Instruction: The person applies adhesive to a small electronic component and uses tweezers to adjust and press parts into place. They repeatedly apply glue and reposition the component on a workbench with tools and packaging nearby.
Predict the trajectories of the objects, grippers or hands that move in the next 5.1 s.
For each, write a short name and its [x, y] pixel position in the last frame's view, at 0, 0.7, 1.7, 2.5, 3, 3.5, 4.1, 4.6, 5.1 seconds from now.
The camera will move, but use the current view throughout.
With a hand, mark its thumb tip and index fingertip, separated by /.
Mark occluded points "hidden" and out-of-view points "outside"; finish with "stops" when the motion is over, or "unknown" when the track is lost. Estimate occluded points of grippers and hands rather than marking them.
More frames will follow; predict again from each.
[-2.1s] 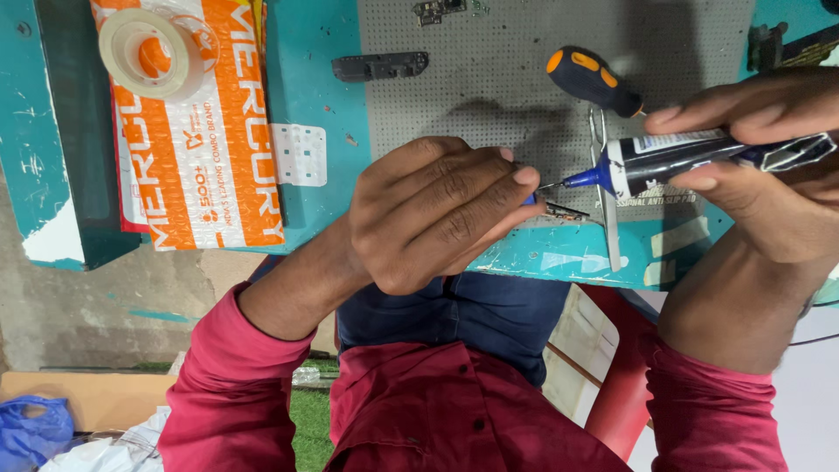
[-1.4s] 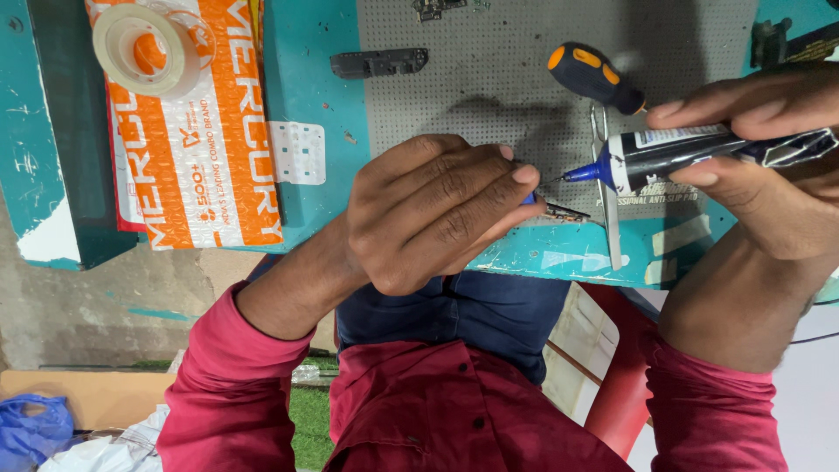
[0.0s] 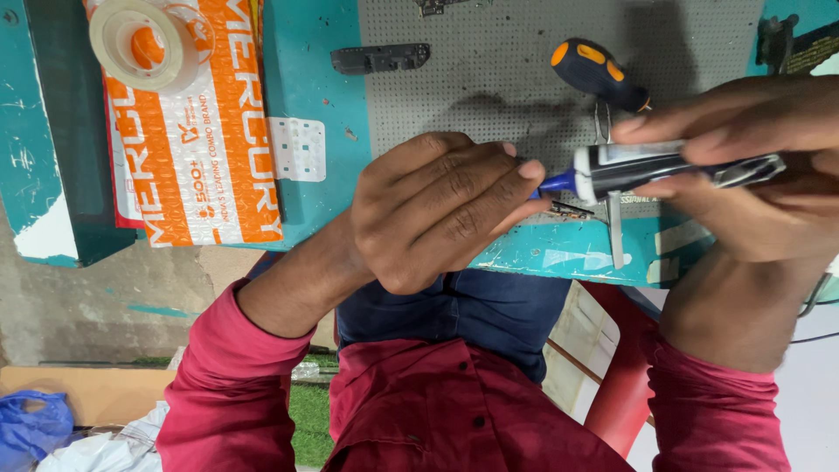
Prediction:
glue tube with blue nozzle: [662, 165] [714, 38] [722, 50] stops
small blue glue cap: [537, 190] [630, 39] [722, 26] hidden hidden hidden hidden hidden hidden
thin black phone assembly: [564, 210] [576, 185] [586, 187] [573, 170] [570, 169] [567, 166] [566, 166] [561, 168] [556, 168]
left hand: [537, 201]/[537, 168] [547, 191]/[552, 156] [520, 195]/[574, 164] [549, 181]/[558, 160] [551, 181]/[554, 162] [530, 181]/[549, 160] [533, 180]/[551, 162] [535, 185]/[540, 168] [535, 181]/[541, 168]
right hand: [652, 187]/[692, 135] [752, 40]/[745, 27] [576, 231]/[625, 162] [578, 186]/[594, 178] [579, 173]/[592, 166] [575, 180]/[588, 184] [574, 165]/[586, 165] [582, 175]/[591, 175] [577, 186]/[578, 184]

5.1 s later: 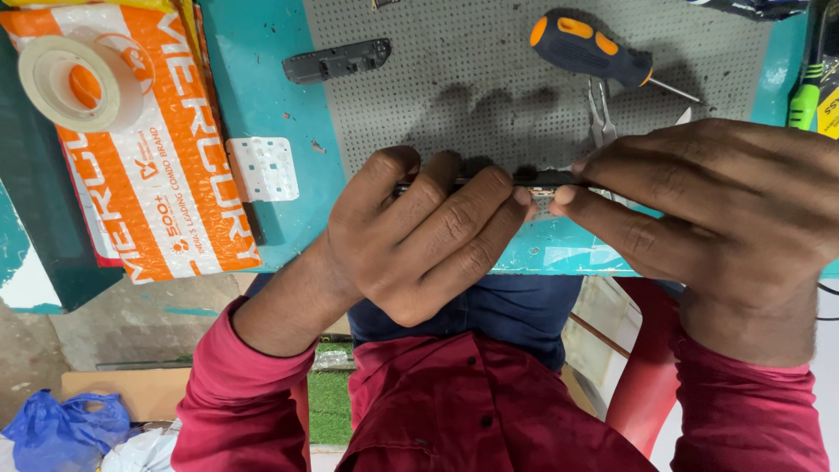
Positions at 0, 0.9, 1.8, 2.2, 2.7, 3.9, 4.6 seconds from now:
thin black phone assembly: [535, 184] [522, 182] [518, 191] [510, 198] [541, 195] [542, 194] [536, 188]
metal tweezers: [602, 126] [602, 126] [602, 126] [602, 126] [602, 126] [774, 293] [667, 345]
left hand: [512, 199]/[514, 189] [492, 205]/[505, 188] [477, 212]/[494, 190] [471, 217]/[491, 192] [482, 204]/[488, 195] [491, 201]/[502, 193] [494, 199]/[511, 192]
right hand: [561, 201]/[562, 198] [538, 191]/[539, 203] [545, 188]/[535, 198] [535, 190]/[522, 194] [720, 149]/[738, 115] [759, 306]/[769, 250] [650, 349]/[697, 357]

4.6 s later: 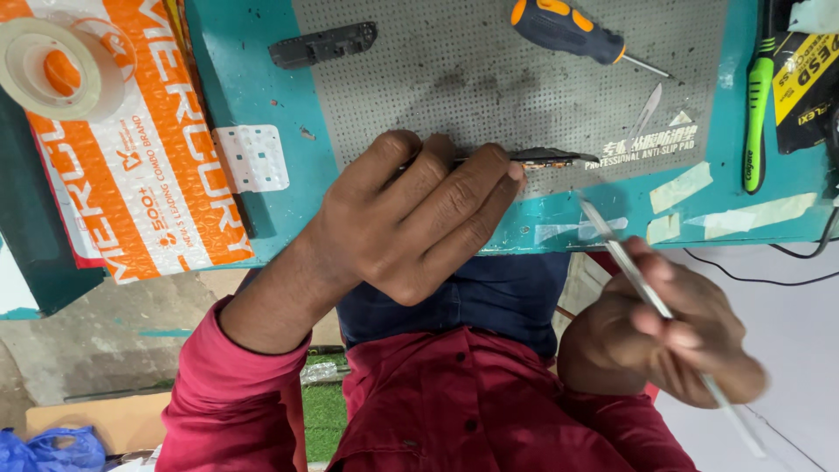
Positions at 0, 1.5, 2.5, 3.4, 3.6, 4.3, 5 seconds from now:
thin black phone assembly: [531, 159] [542, 163] [554, 164] stops
metal tweezers: [663, 312] [572, 296] [593, 283] [597, 285] [594, 287] [598, 284] [604, 288]
left hand: [490, 174]/[507, 164] [493, 181]/[515, 161] [490, 173]/[531, 157] [495, 172]/[529, 159] [487, 175]/[518, 162] [486, 169]/[526, 155] [481, 170]/[526, 158]
right hand: [648, 315]/[693, 319] [533, 244]/[566, 249] [565, 236]/[585, 246] [569, 243]/[590, 248] [568, 236]/[592, 251] [574, 231]/[592, 245] [577, 230]/[592, 241]

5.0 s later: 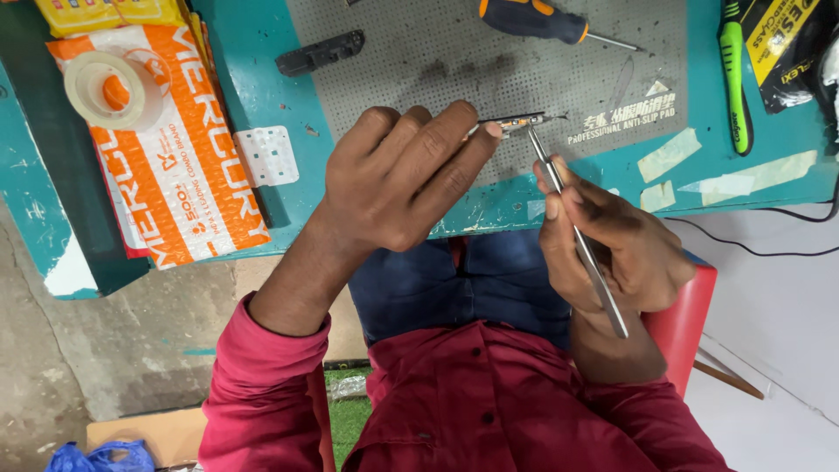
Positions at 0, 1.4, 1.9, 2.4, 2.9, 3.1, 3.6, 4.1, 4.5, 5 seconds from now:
metal tweezers: [577, 232] [557, 242] [552, 244] [550, 250] [561, 247] [563, 247] [562, 247] [557, 243] stops
right hand: [552, 186]/[565, 194] [533, 193]/[550, 200] [532, 198]/[547, 201] [523, 198]/[537, 210] [532, 192]/[551, 206] [530, 194]/[554, 207] [529, 192]/[548, 209] [529, 194]/[549, 209] [524, 188]/[543, 208] [525, 195]/[545, 204]

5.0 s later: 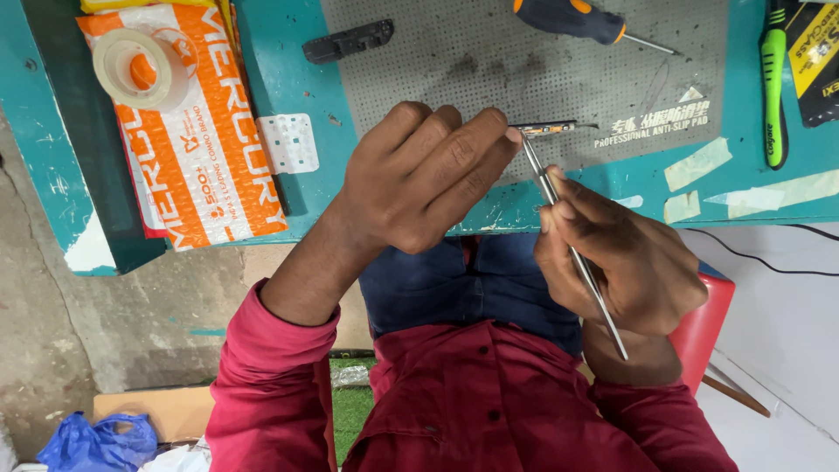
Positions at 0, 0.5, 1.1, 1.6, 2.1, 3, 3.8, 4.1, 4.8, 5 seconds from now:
metal tweezers: [573, 246] [586, 249] [575, 252] [576, 253] [577, 251] [600, 256] [611, 255] [605, 253] [600, 253] [590, 256]
right hand: [545, 200]/[565, 210] [559, 200]/[580, 209] [548, 196]/[566, 208] [551, 205]/[570, 213] [553, 201]/[570, 208] [571, 202]/[588, 205] [578, 202]/[595, 210] [575, 203]/[591, 212] [576, 204]/[589, 210] [565, 205]/[580, 209]

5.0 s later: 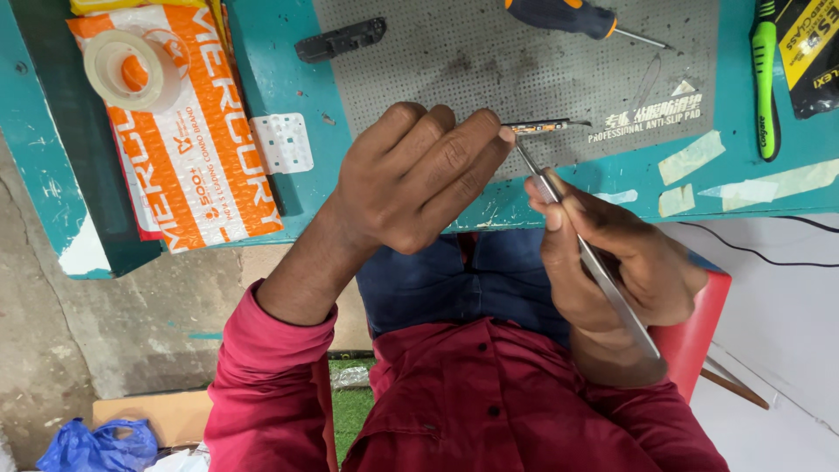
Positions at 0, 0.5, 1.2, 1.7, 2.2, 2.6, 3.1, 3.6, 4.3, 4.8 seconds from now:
metal tweezers: [585, 249] [591, 248] [582, 248] [576, 249] [558, 250] [555, 264] [569, 260] [561, 256] [612, 247] [659, 203]
left hand: [480, 145]/[500, 122] [483, 142]/[504, 122] [471, 146]/[494, 125] [475, 149]/[498, 126] [472, 138]/[496, 125] [478, 146]/[496, 137] [492, 151]/[505, 142] [480, 152]/[502, 139] [483, 147]/[499, 135] [500, 142]/[500, 129]
right hand: [559, 199]/[574, 204] [564, 196]/[580, 206] [552, 193]/[570, 206] [546, 194]/[564, 205] [530, 196]/[548, 207] [527, 204]/[547, 222] [542, 206]/[565, 222] [538, 201]/[556, 219] [594, 201]/[608, 207] [652, 164]/[647, 147]

